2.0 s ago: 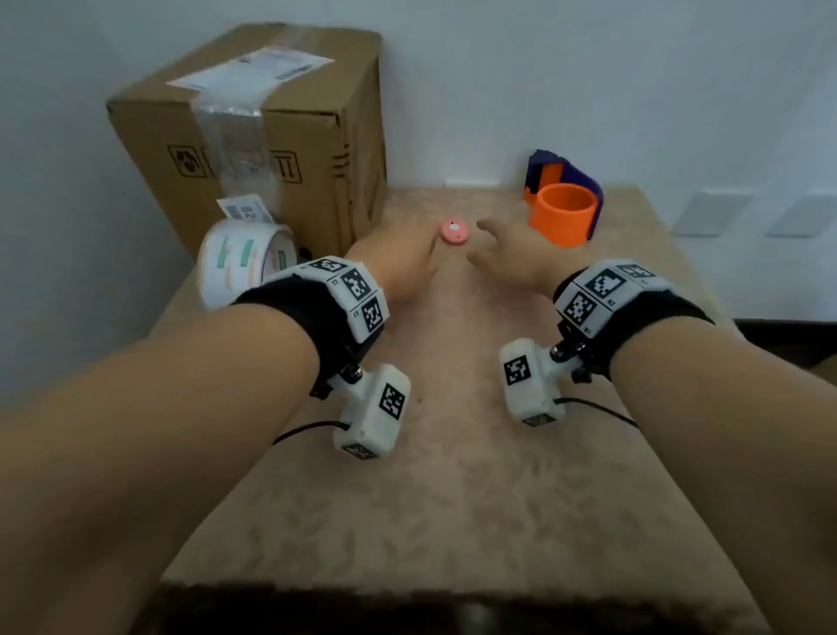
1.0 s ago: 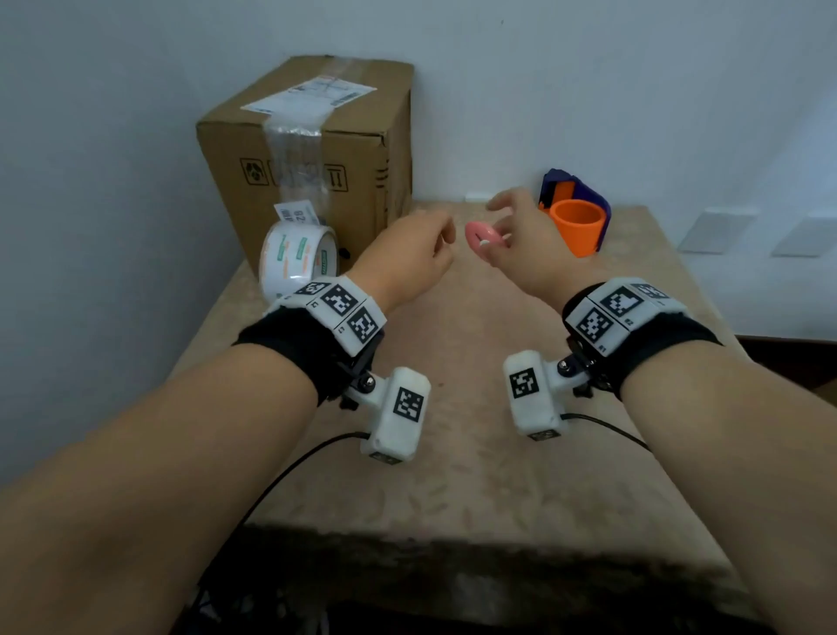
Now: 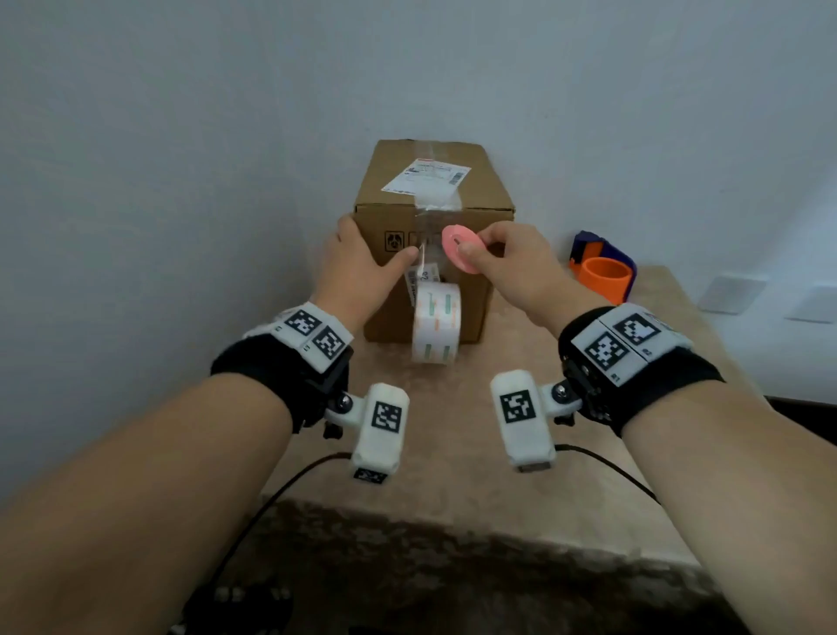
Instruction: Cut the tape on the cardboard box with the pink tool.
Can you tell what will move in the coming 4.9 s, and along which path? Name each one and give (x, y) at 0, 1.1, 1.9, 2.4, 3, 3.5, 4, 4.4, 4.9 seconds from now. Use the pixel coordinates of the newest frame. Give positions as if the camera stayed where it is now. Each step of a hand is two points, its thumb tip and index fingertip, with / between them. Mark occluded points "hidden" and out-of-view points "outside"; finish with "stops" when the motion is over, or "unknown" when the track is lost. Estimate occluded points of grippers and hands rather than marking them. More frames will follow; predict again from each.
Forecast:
small round pink cutter: (463, 247) (514, 256) (509, 271) (495, 271) (489, 274) (472, 280) (476, 280) (471, 283) (480, 281)
transparent tape roll: (437, 322) (465, 332) (468, 330) (471, 333) (467, 338) stops
brown cardboard box: (433, 236) (467, 247) stops
left hand: (414, 245)/(362, 221) (484, 276)/(453, 213) (465, 281)/(449, 265) (461, 283)/(464, 301) (455, 279)/(456, 287) (455, 287)/(462, 298) (455, 288)/(455, 288) stops
right hand: (461, 237)/(465, 244) (502, 252)/(507, 242) (500, 270)/(484, 250) (492, 270)/(474, 260) (485, 277)/(471, 267) (480, 285)/(459, 273) (475, 281)/(459, 269) (469, 283)/(454, 271) (477, 282)/(464, 270)

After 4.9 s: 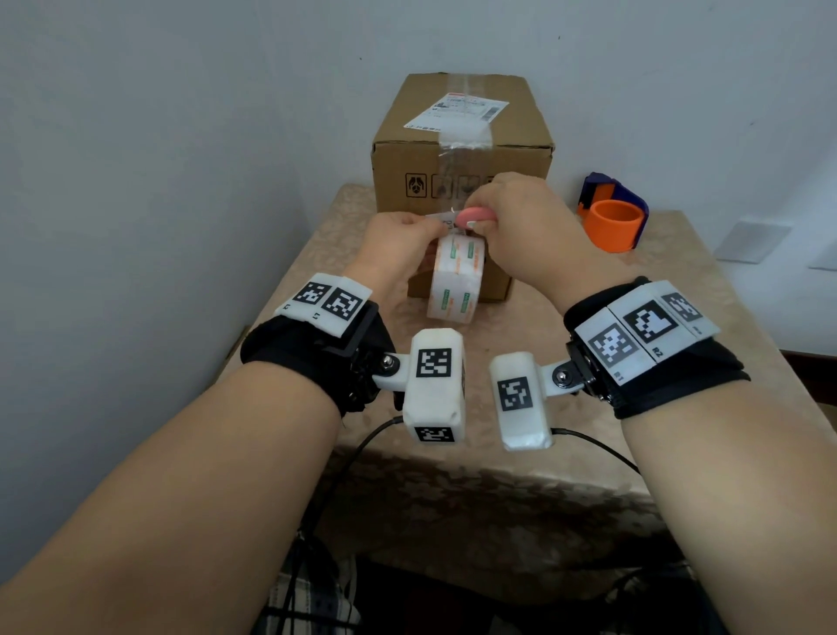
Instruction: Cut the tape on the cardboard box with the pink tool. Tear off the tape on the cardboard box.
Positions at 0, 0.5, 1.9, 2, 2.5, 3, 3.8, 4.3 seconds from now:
small round pink cutter: (476, 216) (485, 216) (601, 234) (632, 244) (621, 292) (614, 295) stops
transparent tape roll: (456, 278) (456, 278) (526, 288) (569, 285) (564, 275) (547, 263) stops
left hand: (444, 227)/(447, 227) (445, 227)/(449, 228) (548, 250)/(549, 228) (583, 263)/(591, 239) (568, 269)/(578, 258) (586, 226)/(586, 222) (460, 164)/(447, 140) (458, 233)/(437, 139)
right hand: (474, 219)/(461, 208) (491, 221)/(472, 205) (592, 235)/(590, 225) (619, 241)/(618, 242) (616, 285)/(624, 284) (636, 242)/(632, 227) (471, 157)/(466, 127) (458, 207)/(474, 137)

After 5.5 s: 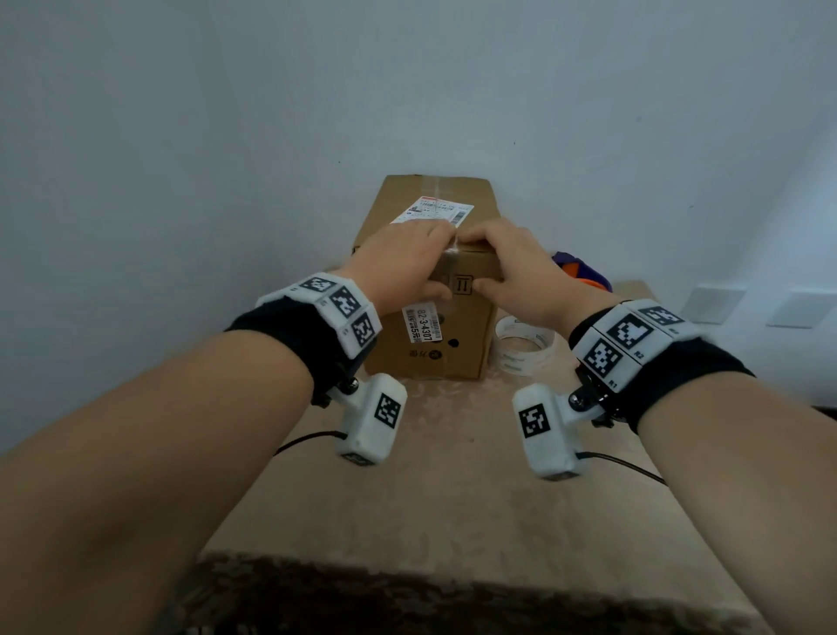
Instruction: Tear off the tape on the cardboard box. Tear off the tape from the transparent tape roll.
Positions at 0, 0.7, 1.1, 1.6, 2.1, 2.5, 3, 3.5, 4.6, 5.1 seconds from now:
transparent tape roll: (524, 346) (524, 346) (524, 346) (524, 346) (524, 346) (524, 349) (481, 354) (477, 364) (483, 368) (488, 352)
brown cardboard box: (429, 275) (422, 274) (375, 264) (370, 259) (362, 257) stops
left hand: (451, 293)/(446, 248) (442, 265)/(445, 243) (381, 243)/(391, 229) (415, 234)/(408, 243) (516, 337)/(517, 322) (517, 366)/(517, 367) (484, 362)/(474, 373) (478, 355)/(483, 364) (487, 363)/(486, 377) (489, 344)/(475, 350)
right hand: (476, 284)/(461, 241) (460, 282)/(444, 225) (402, 267)/(393, 225) (476, 265)/(472, 221) (600, 353)/(597, 332) (550, 387)/(570, 339) (494, 357)/(492, 325) (480, 374)/(490, 332) (511, 342)/(509, 344) (520, 337)/(515, 340)

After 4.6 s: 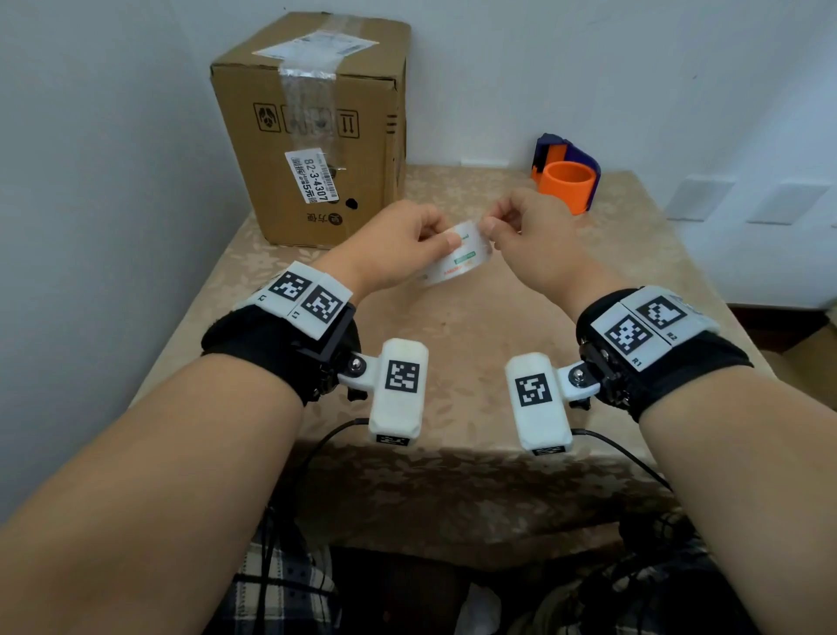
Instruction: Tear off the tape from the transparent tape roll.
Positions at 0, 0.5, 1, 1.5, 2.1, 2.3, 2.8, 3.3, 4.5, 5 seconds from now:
transparent tape roll: (456, 251) (462, 234) (457, 228) (470, 241) (452, 238) (457, 245) stops
left hand: (460, 239)/(457, 254) (462, 220)/(448, 229) (460, 218)/(446, 224) (467, 228)/(466, 229) (455, 233)/(465, 198) (454, 233)/(469, 212) (467, 221)/(473, 217) (463, 221)/(475, 227) (466, 231)/(473, 227) (471, 230)/(469, 227)
right hand: (487, 217)/(484, 221) (496, 210)/(491, 213) (492, 205)/(489, 207) (508, 202)/(502, 203) (505, 221)/(493, 217) (493, 227)/(480, 210) (491, 230)/(491, 211) (504, 211)/(507, 215) (482, 220)/(480, 215) (481, 214)/(481, 200)

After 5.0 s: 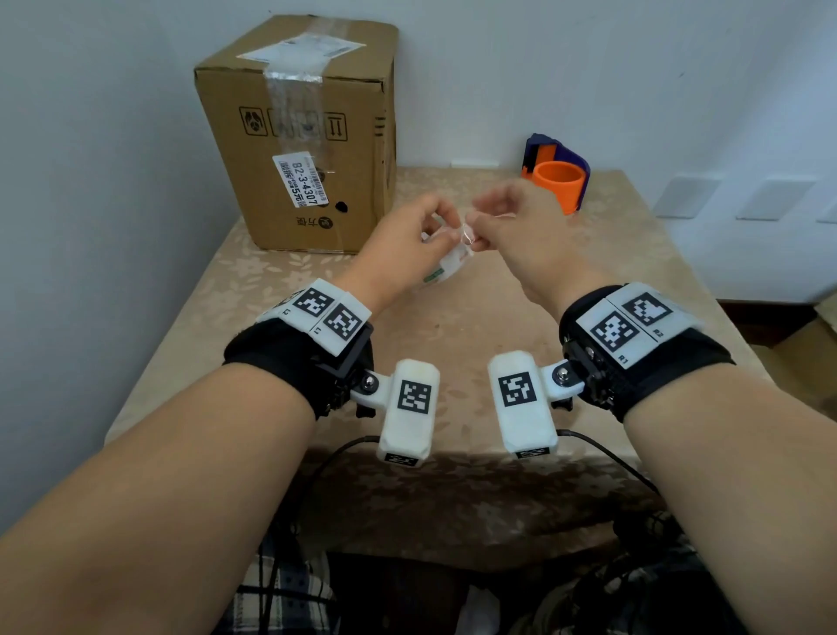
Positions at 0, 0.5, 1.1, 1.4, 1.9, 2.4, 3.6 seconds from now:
transparent tape roll: (449, 253) (453, 253) (452, 249) (449, 247) (458, 254) (487, 229) (435, 170)
left hand: (461, 231)/(460, 229) (456, 237)/(456, 217) (456, 237)/(453, 239) (454, 234)/(451, 235) (468, 244)/(461, 243) (488, 223)/(479, 228) (445, 185)/(438, 189)
right hand: (471, 216)/(471, 202) (474, 217)/(462, 215) (492, 216)/(488, 197) (469, 227)/(465, 207) (487, 222)/(484, 228) (516, 214)/(510, 218) (503, 202)/(508, 205)

